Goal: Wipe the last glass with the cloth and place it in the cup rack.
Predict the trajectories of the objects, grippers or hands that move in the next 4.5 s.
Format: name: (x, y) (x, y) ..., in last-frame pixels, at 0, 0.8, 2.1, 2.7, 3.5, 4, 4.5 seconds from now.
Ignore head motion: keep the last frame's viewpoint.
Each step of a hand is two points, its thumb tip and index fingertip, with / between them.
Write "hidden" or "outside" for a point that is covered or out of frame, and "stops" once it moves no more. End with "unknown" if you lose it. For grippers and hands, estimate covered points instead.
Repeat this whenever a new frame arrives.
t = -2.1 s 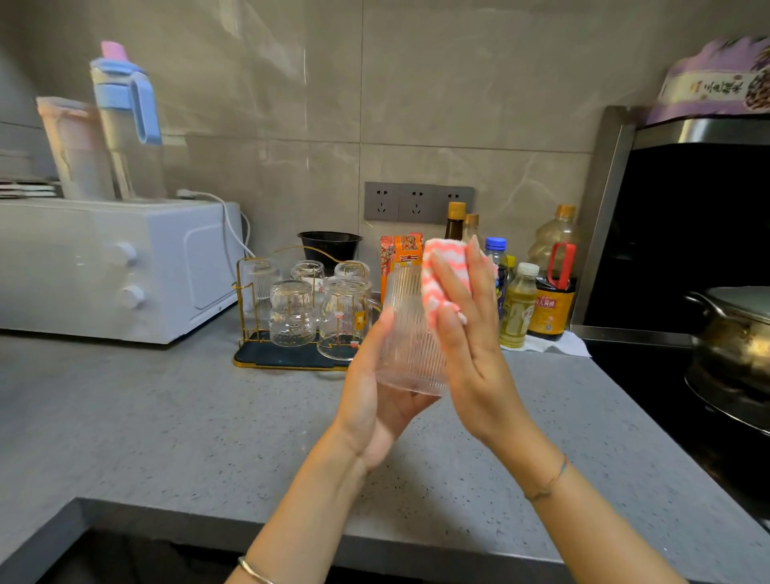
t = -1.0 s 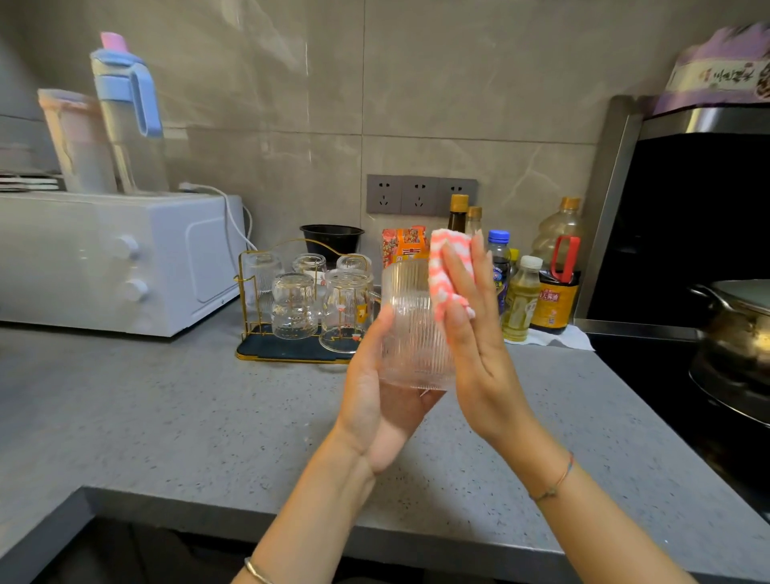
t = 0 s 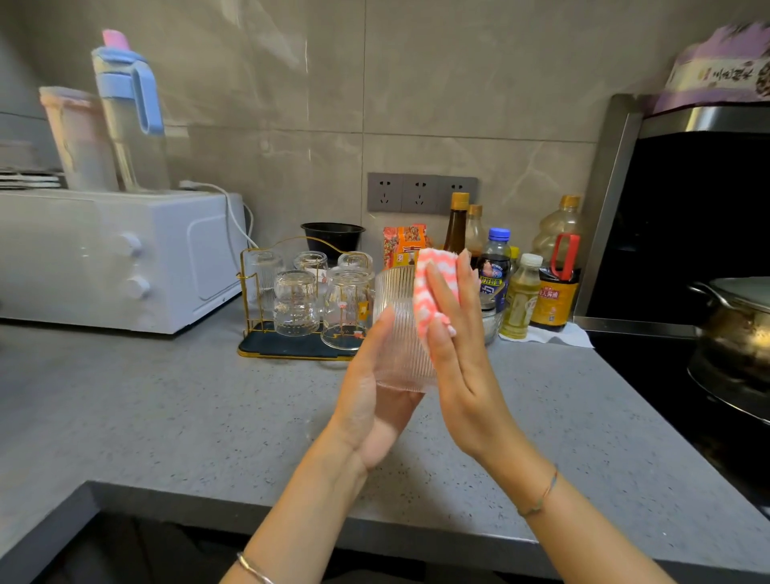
clear ribbed glass: (408, 328) (415, 333) (415, 311) (422, 311) (417, 311) (423, 351) (420, 357)
pink and white striped cloth: (437, 293) (447, 280) (433, 325) (453, 271) (437, 307) (455, 341) (435, 364)
left hand: (396, 310)/(429, 309) (395, 313)/(439, 321) (378, 296)/(435, 306) (396, 300)/(448, 302) (399, 298)/(445, 309) (409, 345)/(426, 338) (405, 334)/(421, 347)
right hand: (435, 315)/(436, 263) (447, 302)/(450, 245) (426, 350)/(421, 292) (452, 287)/(450, 234) (419, 330)/(415, 275) (456, 292)/(432, 322) (430, 407)/(416, 368)

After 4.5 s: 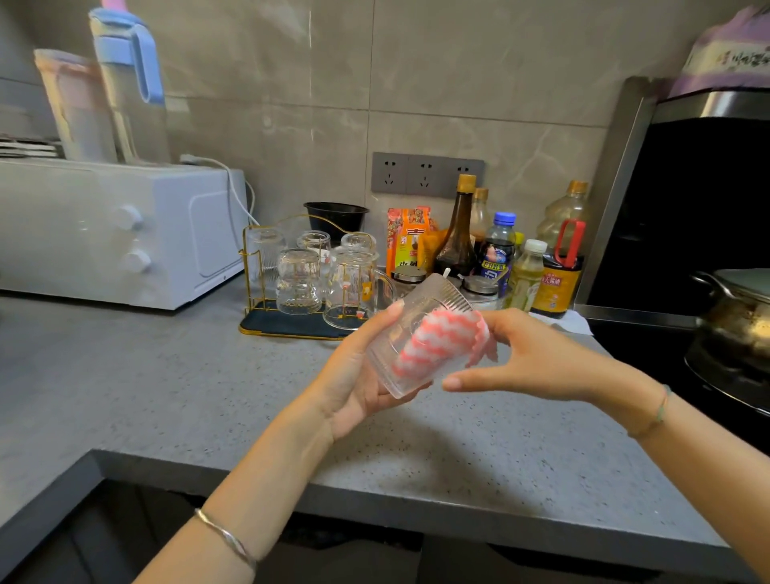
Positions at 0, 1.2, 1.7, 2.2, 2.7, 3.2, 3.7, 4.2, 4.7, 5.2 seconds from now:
clear ribbed glass: (426, 336) (450, 346) (457, 341) (445, 347) (448, 349) (449, 343) (461, 343) (451, 342) (462, 333) (445, 340)
pink and white striped cloth: (443, 341) (472, 353) (455, 342) (458, 350) (458, 350) (450, 353) (468, 347) (457, 349) (468, 341) (458, 351)
left hand: (413, 312)/(426, 326) (429, 323)/(417, 313) (408, 280)/(437, 302) (419, 309)/(424, 319) (429, 328)/(424, 304) (401, 297)/(435, 352) (440, 328)/(429, 291) (405, 286)/(424, 320) (444, 330)/(431, 277) (416, 307)/(419, 305)
right hand: (437, 383)/(423, 345) (459, 361)/(442, 337) (443, 340)/(435, 364) (440, 363)/(417, 344) (447, 350)/(429, 343) (423, 373)/(424, 374) (463, 327)/(435, 324) (427, 353)/(462, 383) (458, 331)/(440, 330) (439, 340)/(419, 361)

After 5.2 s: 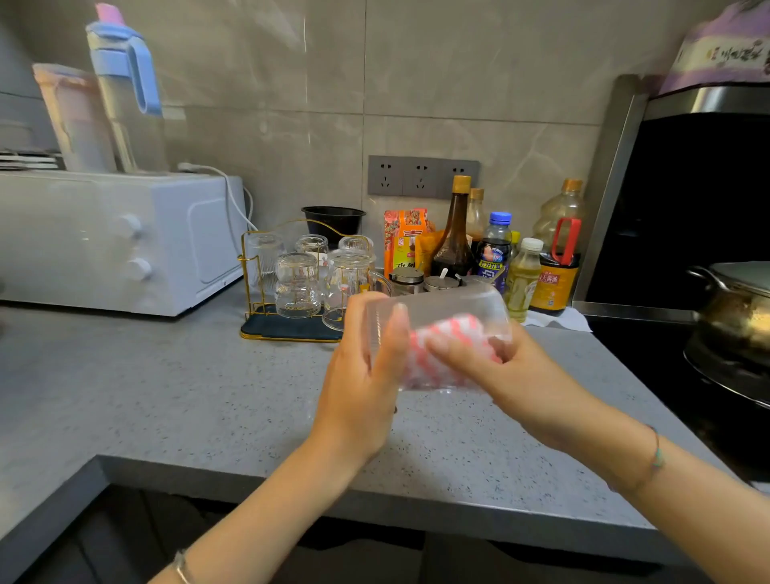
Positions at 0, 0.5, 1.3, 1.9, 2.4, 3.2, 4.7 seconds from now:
clear ribbed glass: (437, 338) (447, 326) (453, 326) (439, 331) (431, 371) (420, 318) (407, 297)
pink and white striped cloth: (449, 349) (457, 335) (462, 335) (451, 340) (445, 362) (468, 286) (422, 312)
left hand: (407, 307)/(411, 305) (414, 297)/(413, 266) (438, 336)/(420, 273) (436, 351)/(411, 296) (440, 337)/(464, 358) (402, 268)/(444, 292) (373, 254)/(446, 288)
right hand: (430, 338)/(412, 359) (435, 342)/(441, 346) (452, 315)/(425, 308) (431, 328)/(440, 348) (447, 368)/(443, 363) (455, 288)/(445, 261) (404, 342)/(387, 288)

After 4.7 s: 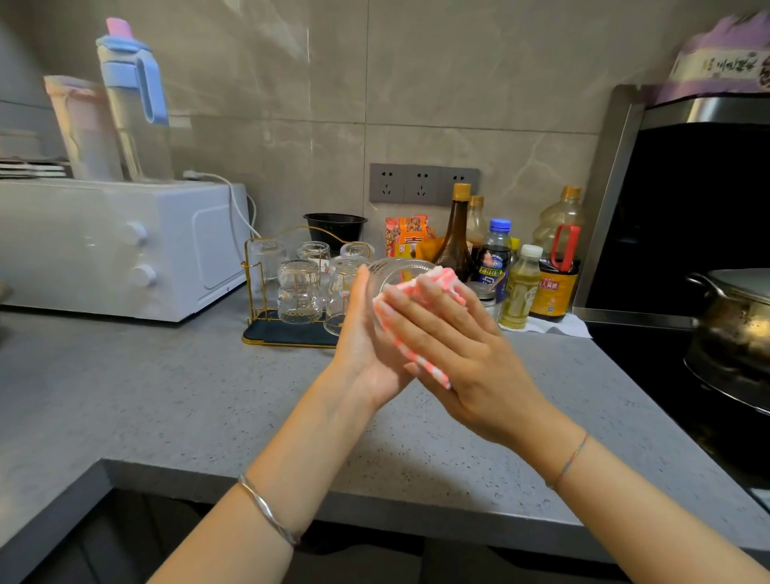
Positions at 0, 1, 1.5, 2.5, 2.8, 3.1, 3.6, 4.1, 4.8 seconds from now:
clear ribbed glass: (407, 303) (416, 345) (449, 317) (436, 305) (426, 297) (444, 300) (424, 300) (426, 306) (372, 332)
pink and white striped cloth: (421, 319) (467, 318) (489, 299) (485, 292) (484, 284) (490, 279) (479, 276) (471, 289) (447, 313)
left hand: (373, 262)/(445, 295) (409, 300)/(445, 317) (491, 369)/(434, 276) (475, 353)/(442, 277) (395, 284)/(476, 319) (446, 306)/(442, 283) (391, 286)/(471, 318) (445, 337)/(424, 283) (346, 325)/(382, 334)
right hand: (404, 348)/(387, 295) (442, 278)/(434, 312) (471, 252)/(471, 292) (478, 236)/(474, 289) (484, 233)/(475, 282) (479, 224)/(478, 279) (468, 230)/(461, 280) (461, 232)/(454, 281) (467, 266)/(436, 278)

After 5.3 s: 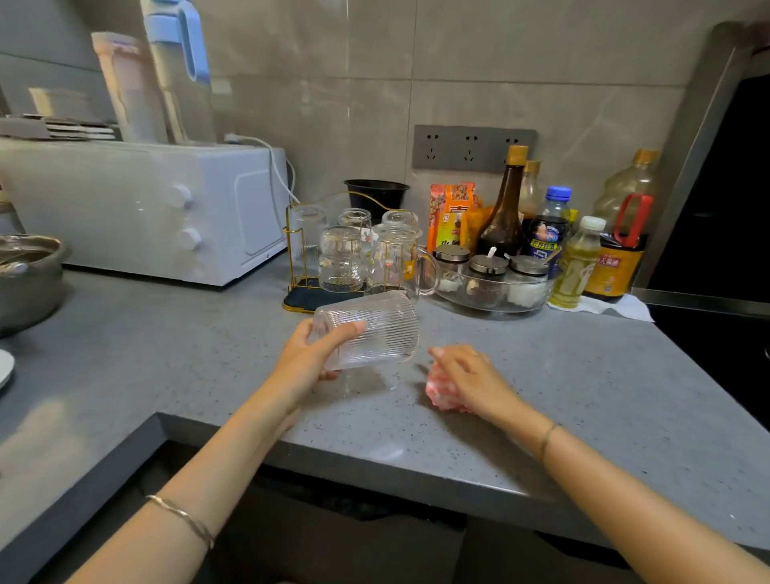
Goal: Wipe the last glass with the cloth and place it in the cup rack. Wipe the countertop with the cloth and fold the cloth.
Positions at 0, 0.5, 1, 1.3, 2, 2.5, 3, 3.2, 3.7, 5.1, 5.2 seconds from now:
clear ribbed glass: (367, 330) (347, 306) (307, 283) (288, 246) (286, 232) (290, 258) stops
pink and white striped cloth: (445, 388) (458, 390) (458, 390) (458, 390) (458, 390) (458, 390) (458, 390) (458, 390) (458, 390) (510, 377) (532, 375)
left hand: (367, 320)/(345, 319) (367, 305)/(321, 290) (253, 247)/(258, 247) (247, 294)/(238, 292) (247, 296)/(247, 334) (251, 300)/(246, 332) (253, 301)/(252, 329) (256, 301)/(251, 320) (324, 315)/(313, 318) (481, 344)/(480, 338) (473, 338)/(471, 328)
right hand: (431, 351)/(427, 374) (334, 351)/(336, 251) (289, 308)/(299, 229) (264, 258)/(284, 196) (264, 233)/(289, 192) (266, 254)/(295, 224) (269, 253)/(302, 222) (273, 251)/(305, 214) (363, 291)/(362, 269) (517, 330)/(510, 333) (544, 334)/(541, 334)

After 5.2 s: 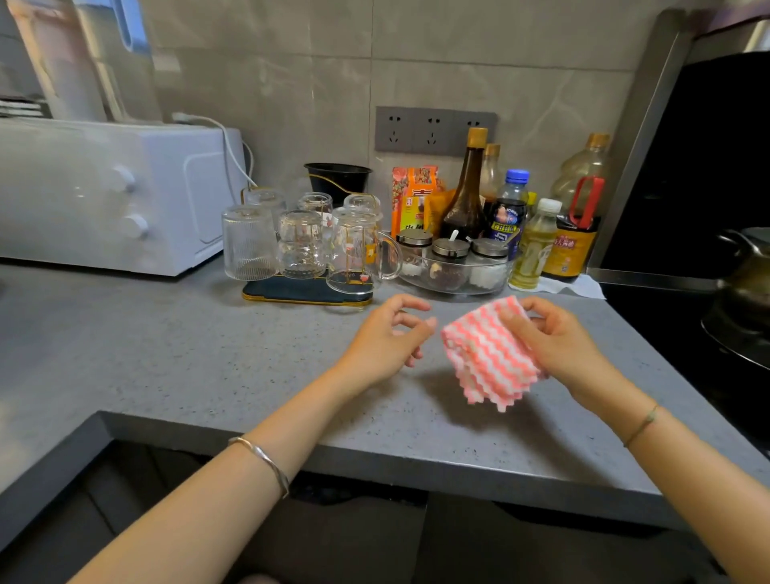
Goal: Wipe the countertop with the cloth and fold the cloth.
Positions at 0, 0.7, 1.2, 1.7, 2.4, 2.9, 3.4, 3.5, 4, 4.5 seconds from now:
pink and white striped cloth: (491, 353) (471, 331) (433, 336) (356, 374) (227, 382) (157, 337) (286, 319) (333, 318) (214, 389) (564, 406)
left hand: (433, 319)/(431, 310) (358, 334)/(362, 324) (292, 338)/(294, 327) (218, 346)/(222, 351) (123, 324)/(139, 345) (97, 323)/(126, 339) (177, 320)/(192, 320) (186, 324)/(205, 328) (172, 330)/(215, 327) (383, 360)/(383, 379)
right hand: (501, 313)/(499, 313) (458, 331)/(462, 313) (426, 333)/(421, 317) (354, 380)/(342, 353) (208, 407)/(195, 372) (136, 344)/(129, 329) (278, 320)/(273, 305) (324, 319)/(320, 303) (190, 403)/(191, 368) (554, 405)/(547, 383)

